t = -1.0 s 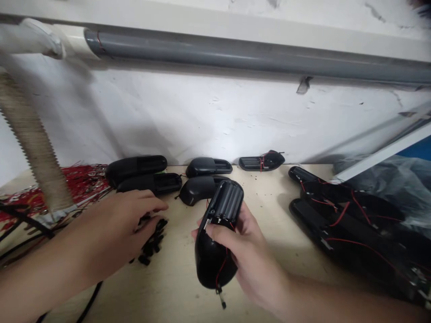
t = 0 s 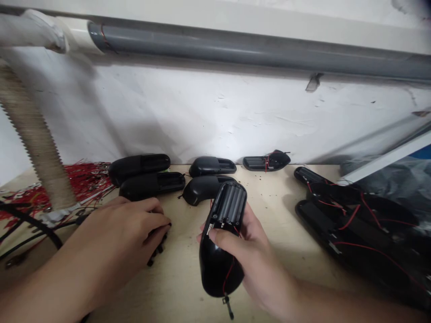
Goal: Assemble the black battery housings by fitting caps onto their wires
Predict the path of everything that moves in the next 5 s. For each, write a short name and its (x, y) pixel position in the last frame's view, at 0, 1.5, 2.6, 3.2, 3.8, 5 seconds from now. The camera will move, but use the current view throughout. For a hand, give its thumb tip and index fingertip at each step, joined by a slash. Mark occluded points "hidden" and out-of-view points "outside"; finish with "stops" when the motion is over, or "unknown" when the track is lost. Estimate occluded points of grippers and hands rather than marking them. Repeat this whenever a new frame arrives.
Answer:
right hand: (209, 232)/(216, 207) (207, 235)/(216, 207) (206, 238)/(214, 211) (202, 247)/(211, 216) (203, 243)/(209, 212) (202, 245)/(212, 211)

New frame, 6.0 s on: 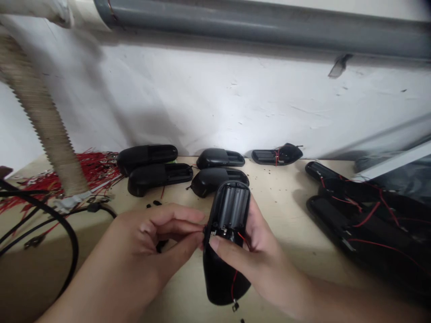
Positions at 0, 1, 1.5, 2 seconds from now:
black battery housing with red wires: (226, 240) (224, 259) (215, 258) (218, 258)
left hand: (210, 238)/(214, 222) (220, 302)/(239, 240) (214, 312)/(226, 240) outside/(229, 247)
right hand: (209, 242)/(217, 203) (222, 296)/(209, 203) unknown

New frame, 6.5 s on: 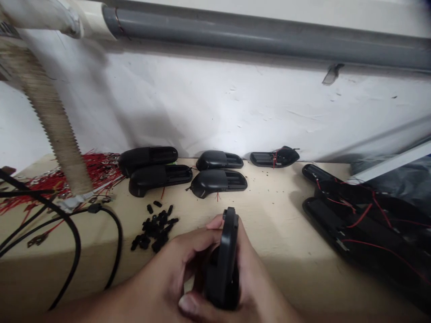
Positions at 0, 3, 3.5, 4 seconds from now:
black battery housing with red wires: (224, 260) hidden (258, 200) (258, 200)
black battery housing with red wires: (274, 158) (269, 259) (216, 250) (224, 246)
left hand: outside/(227, 245) (207, 188)/(250, 205) unknown
right hand: outside/(197, 238) (250, 202)/(200, 221) outside/(180, 239) (207, 292)/(200, 226)

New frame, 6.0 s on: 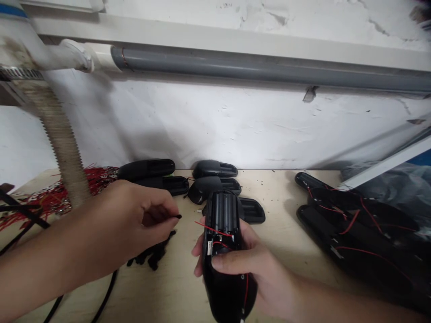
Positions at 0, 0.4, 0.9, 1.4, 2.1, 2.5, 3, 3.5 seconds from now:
small black cap: (179, 216) (188, 213) (197, 205) (205, 219) (209, 226) (208, 229) (208, 235) (207, 233)
left hand: (178, 218)/(172, 224) (190, 220)/(198, 216) (198, 207)/(196, 205) (207, 227)/(213, 231) (213, 231)/(221, 235) (220, 238)/(227, 233) (215, 243)/(210, 239) (219, 242)/(223, 234)
right hand: (213, 272)/(206, 228) (215, 273)/(207, 227) (214, 263)/(211, 228) (218, 247)/(215, 228) (213, 240)/(216, 217) (209, 240)/(214, 221) (207, 243)/(213, 229) (209, 239)/(214, 227)

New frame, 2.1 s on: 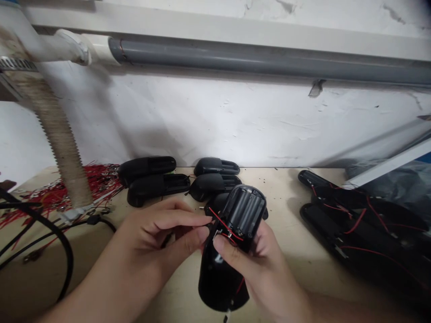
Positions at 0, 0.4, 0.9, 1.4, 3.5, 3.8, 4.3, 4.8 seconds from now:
small black cap: (211, 224) (210, 228) (210, 234) (209, 232) hidden hidden hidden hidden
left hand: (214, 230)/(223, 234) (222, 237)/(229, 231) (216, 241)/(211, 238) (221, 241)/(225, 233) (215, 250)/(217, 258) (220, 245)/(219, 255) (217, 239)/(214, 249) (215, 238)/(211, 251)
right hand: (215, 239)/(218, 215) (211, 238)/(215, 219) (209, 242)/(214, 228) (211, 238)/(216, 225) (209, 246)/(216, 229) (210, 243)/(217, 229) (211, 244)/(218, 223) (210, 244)/(216, 226)

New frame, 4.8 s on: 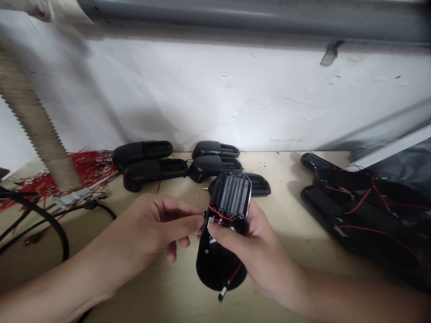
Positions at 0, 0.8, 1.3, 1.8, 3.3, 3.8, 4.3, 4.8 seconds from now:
black battery housing with red wires: (225, 230) (225, 229) (231, 237) (233, 252) (231, 280) (229, 276) (195, 189) (205, 211)
left hand: (212, 220)/(209, 232) (206, 242)/(223, 237) (214, 232)/(210, 242) unknown
right hand: (207, 225)/(214, 208) (209, 223)/(214, 196) (209, 239)/(214, 206) (224, 274)/(191, 207) (229, 316)/(209, 295) (232, 269)/(208, 266) (252, 214)/(259, 182) (212, 240)/(239, 178)

